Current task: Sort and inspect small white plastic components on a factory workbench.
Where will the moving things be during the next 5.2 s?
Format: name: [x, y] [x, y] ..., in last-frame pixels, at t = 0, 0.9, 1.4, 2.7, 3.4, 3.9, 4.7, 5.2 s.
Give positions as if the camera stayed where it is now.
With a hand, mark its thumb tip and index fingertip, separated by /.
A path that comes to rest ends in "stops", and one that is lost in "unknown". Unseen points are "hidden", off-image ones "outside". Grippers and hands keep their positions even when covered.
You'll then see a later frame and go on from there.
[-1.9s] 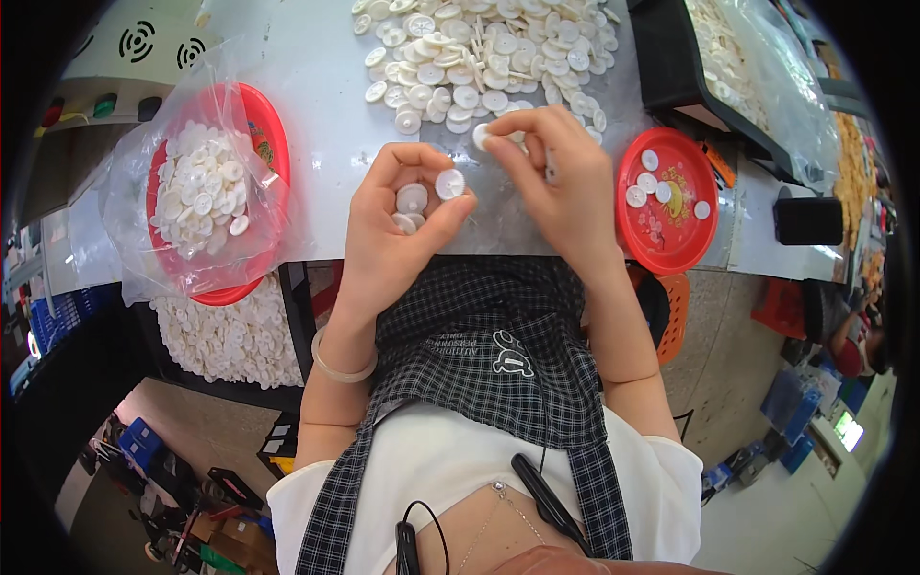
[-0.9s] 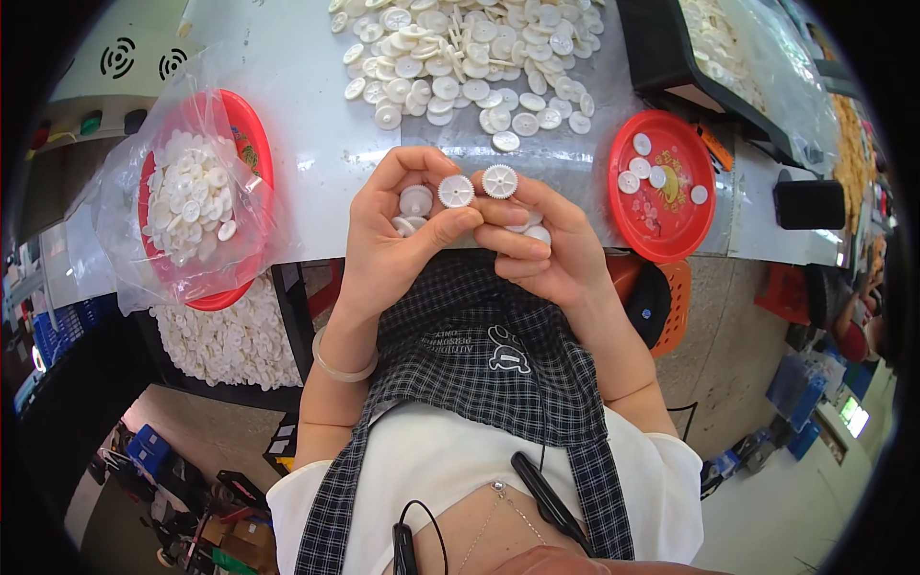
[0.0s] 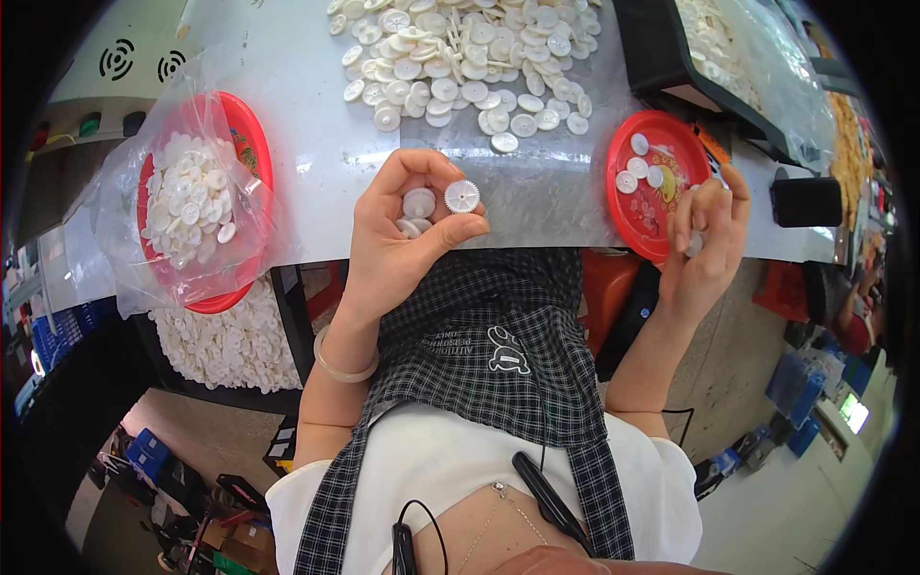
handful of white plastic discs: [415, 211] [412, 215] [410, 217] [584, 154] [453, 177] [411, 198] [438, 134] [430, 155]
handful of white plastic discs: [694, 243] hidden hidden [685, 232] [619, 142] hidden hidden hidden
white plastic disc: [505, 142] [505, 142] [505, 142] [505, 142] [505, 142] [487, 183] hidden hidden
white plastic disc: [523, 125] [523, 125] [523, 121] [641, 177] hidden hidden hidden hidden
white plastic disc: hidden hidden hidden hidden [553, 119] [534, 139] [523, 170] [513, 165]
white plastic disc: hidden hidden [476, 120] [476, 120] [476, 120] [476, 120] [476, 120] [473, 138]
left hand: [483, 221]/[455, 180] [506, 130]/[501, 111] [401, 143]/[426, 149] [613, 157]/[610, 146] [505, 190]/[488, 149] [494, 212]/[476, 167] [494, 131]/[461, 115] [481, 159]/[457, 126]
right hand: [727, 192]/[715, 171] [515, 184]/[526, 159] [527, 138]/[522, 107] [613, 203]/[648, 166] [565, 115]/[569, 105] [525, 160]/[538, 125] [524, 196]/[534, 150] [517, 186]/[522, 153]

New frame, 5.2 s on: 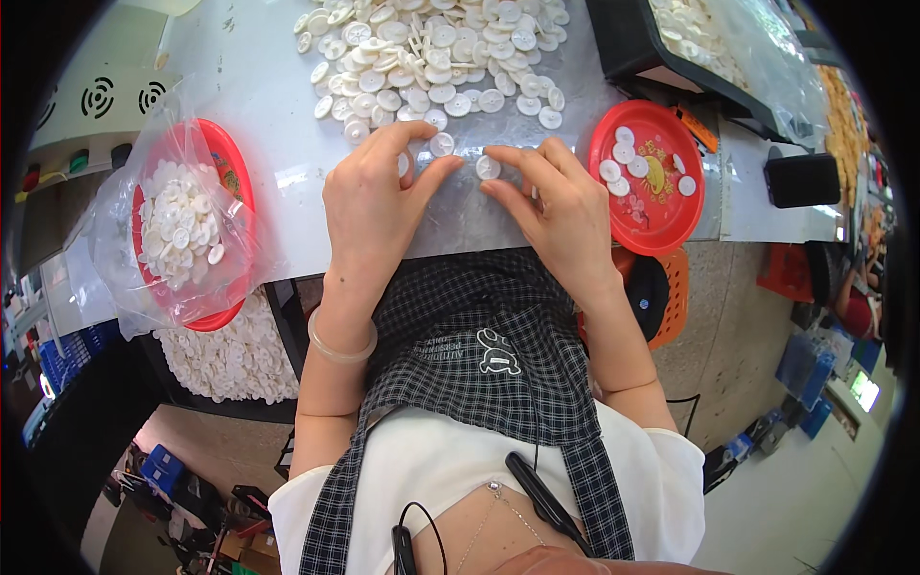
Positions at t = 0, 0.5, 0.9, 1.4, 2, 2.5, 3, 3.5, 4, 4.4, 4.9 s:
handful of white plastic discs: [402, 164] [397, 199] [407, 202] [417, 213] [405, 210] [140, 258] hidden hidden hidden hidden hidden
handful of white plastic discs: hidden hidden hidden [699, 209] [576, 176] [145, 251] hidden hidden hidden hidden hidden
white plastic disc: [487, 167] [470, 188] [470, 199] [665, 161] hidden hidden hidden hidden hidden hidden hidden
white plastic disc: [441, 144] [432, 172] [441, 178] [460, 191] [438, 185] hidden hidden hidden hidden hidden hidden
white plastic disc: hidden hidden hidden hidden hidden hidden hidden hidden [471, 168] [502, 165] [504, 176]
white plastic disc: hidden hidden hidden hidden hidden hidden hidden hidden [449, 162] [443, 176] [435, 199]
left hand: [454, 163]/[427, 133] [436, 185]/[430, 161] [444, 198]/[440, 172] [476, 212]/[449, 174] [448, 210]/[438, 174] [115, 253]/[112, 238] [222, 162]/[205, 132] [372, 180]/[373, 126] [442, 188]/[428, 168] [460, 179]/[452, 168] [432, 207]/[426, 190]
right hand: [493, 187]/[495, 154] [468, 211]/[484, 171] [463, 229]/[487, 181] [658, 171]/[680, 150] [521, 146]/[514, 149] [110, 188]/[119, 246] [295, 100]/[297, 77] [512, 127]/[491, 83] [487, 180]/[490, 168] [513, 168]/[516, 155] [520, 169]/[473, 179]

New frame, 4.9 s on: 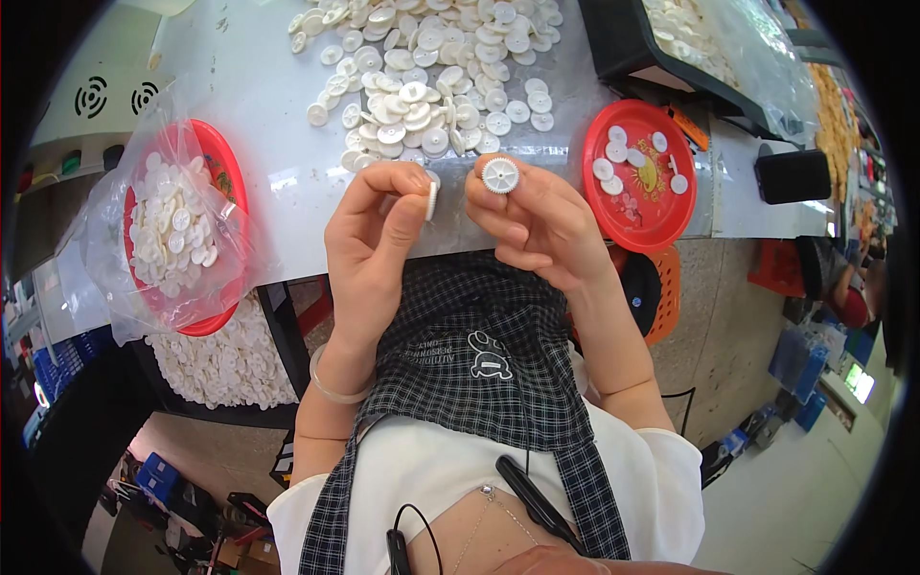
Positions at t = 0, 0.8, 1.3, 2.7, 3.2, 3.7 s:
white plastic disc: [431, 198] [387, 191] hidden hidden hidden hidden
white plastic disc: hidden hidden [380, 180] [395, 195] hidden hidden
white plastic disc: hidden hidden hidden hidden [435, 145] [508, 138]
left hand: [429, 206]/[423, 190] [366, 186]/[402, 181] [378, 199]/[370, 178] [382, 192]/[409, 195] [360, 176]/[356, 170] [413, 170]/[405, 162]
right hand: [516, 168]/[469, 178] [512, 163]/[495, 177] [442, 183]/[441, 170] [545, 147]/[517, 174] [448, 145]/[451, 135] [522, 133]/[480, 139]

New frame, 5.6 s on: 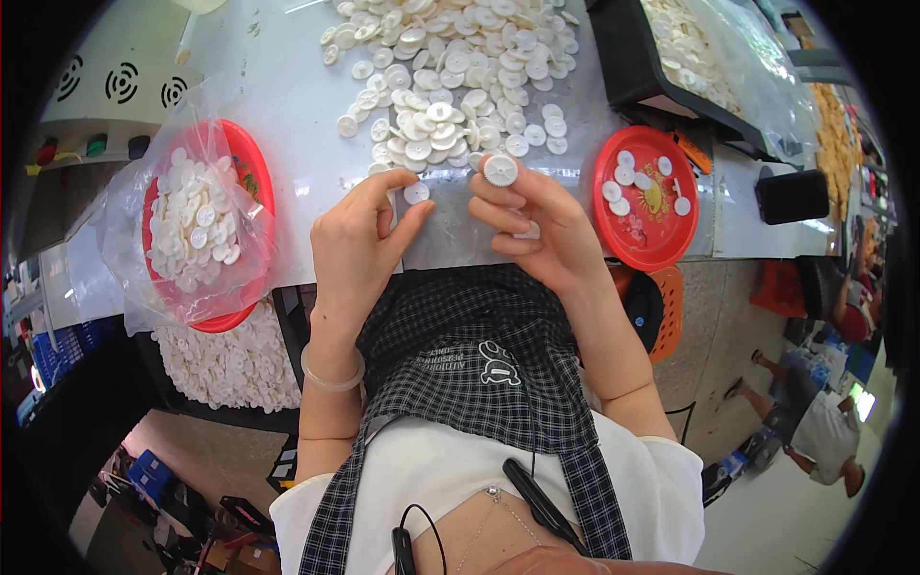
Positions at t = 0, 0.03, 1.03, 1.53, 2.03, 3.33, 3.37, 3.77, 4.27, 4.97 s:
white plastic disc: [415, 193] [418, 191] [460, 231] hidden hidden hidden hidden hidden hidden hidden
white plastic disc: hidden hidden hidden [363, 195] [337, 192] hidden hidden hidden hidden hidden
white plastic disc: hidden hidden hidden hidden [438, 180] [467, 198] [466, 198] [466, 205] hidden hidden
white plastic disc: hidden hidden hidden hidden [381, 198] [403, 209] [402, 211] [336, 243] hidden hidden
white plastic disc: hidden hidden hidden hidden hidden [396, 181] [396, 181] [396, 181] [399, 179] [373, 201]
left hand: [426, 209]/[412, 182] [426, 209]/[411, 183] [469, 254]/[450, 209] [366, 211]/[356, 177] [347, 209]/[338, 179] [389, 206]/[415, 211] [387, 207]/[414, 213] [316, 205]/[340, 232] [396, 191]/[387, 181] [364, 204]/[387, 206]
right hand: [510, 166]/[480, 177] [514, 165]/[481, 177] [560, 165]/[527, 188] [492, 170]/[496, 156] [462, 187]/[465, 171] [457, 225]/[468, 183] [456, 225]/[468, 183] [451, 232]/[473, 189] [521, 157]/[491, 159] [456, 177]/[446, 156]

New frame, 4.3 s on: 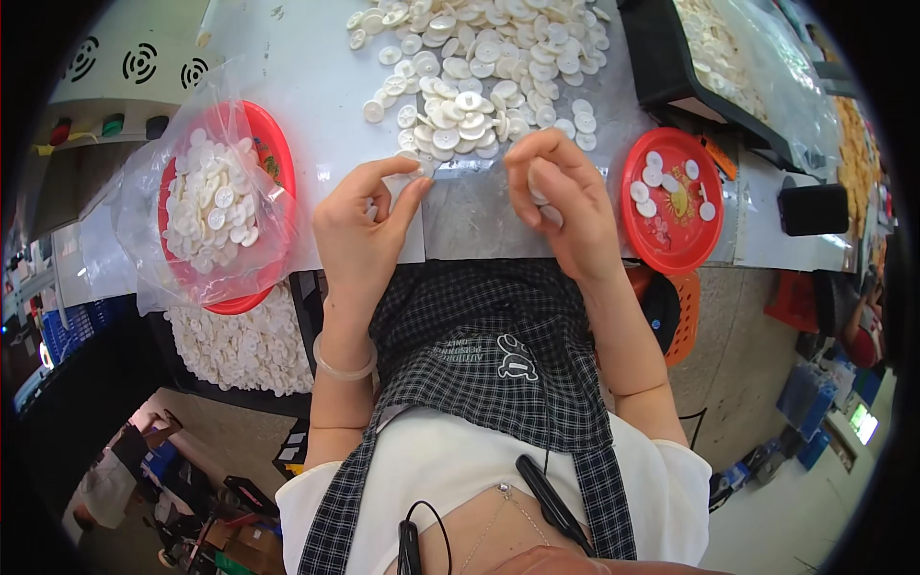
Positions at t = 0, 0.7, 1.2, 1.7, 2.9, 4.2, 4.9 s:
white plastic disc: [423, 168] [396, 190] [340, 187] hidden hidden hidden hidden
white plastic disc: hidden [402, 160] [402, 160] [402, 160] [452, 217] hidden hidden
left hand: [418, 180]/[410, 170] [386, 192]/[410, 196] [321, 185]/[354, 166] [409, 181]/[385, 149] [470, 236]/[475, 204] [391, 171]/[385, 156] [424, 156]/[409, 141]
right hand: [548, 152]/[518, 153] [481, 169]/[471, 148] [508, 200]/[514, 165] [490, 205]/[496, 168] [483, 138]/[487, 127] [488, 193]/[497, 159] [650, 185]/[675, 153]

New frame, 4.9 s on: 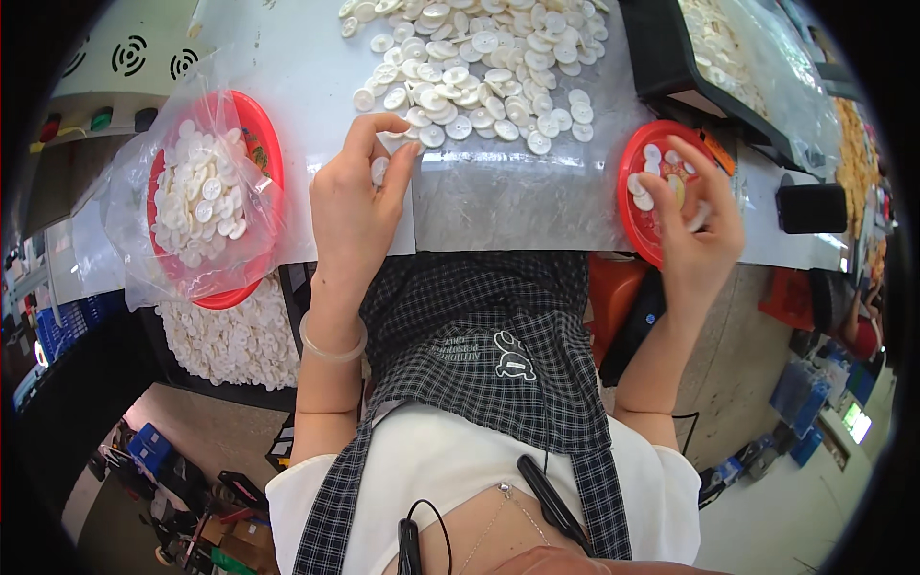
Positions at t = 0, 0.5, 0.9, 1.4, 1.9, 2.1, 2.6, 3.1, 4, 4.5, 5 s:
white plastic disc: hidden hidden [442, 152] [486, 154] [536, 168] [579, 236] hidden hidden hidden hidden hidden
white plastic disc: hidden hidden hidden hidden hidden hidden hidden hidden [429, 173] [352, 160] [410, 175]
left hand: [415, 147]/[399, 131] [400, 163]/[390, 146] [387, 154]/[381, 142] [423, 153]/[409, 141] [456, 136]/[446, 137] [567, 117]/[552, 113] [472, 100]/[492, 91] [361, 144]/[354, 121] [432, 201]/[422, 151] [345, 173]/[365, 139] [418, 197]/[406, 160]
right hand: [647, 178]/[673, 145] [451, 164]/[447, 149] [458, 160]/[457, 147] [491, 158]/[480, 148] [550, 163]/[526, 181] [603, 219]/[571, 243] [671, 185]/[643, 237] [597, 124]/[576, 95] [512, 196]/[513, 171] [506, 200]/[498, 158] [484, 202]/[495, 161]

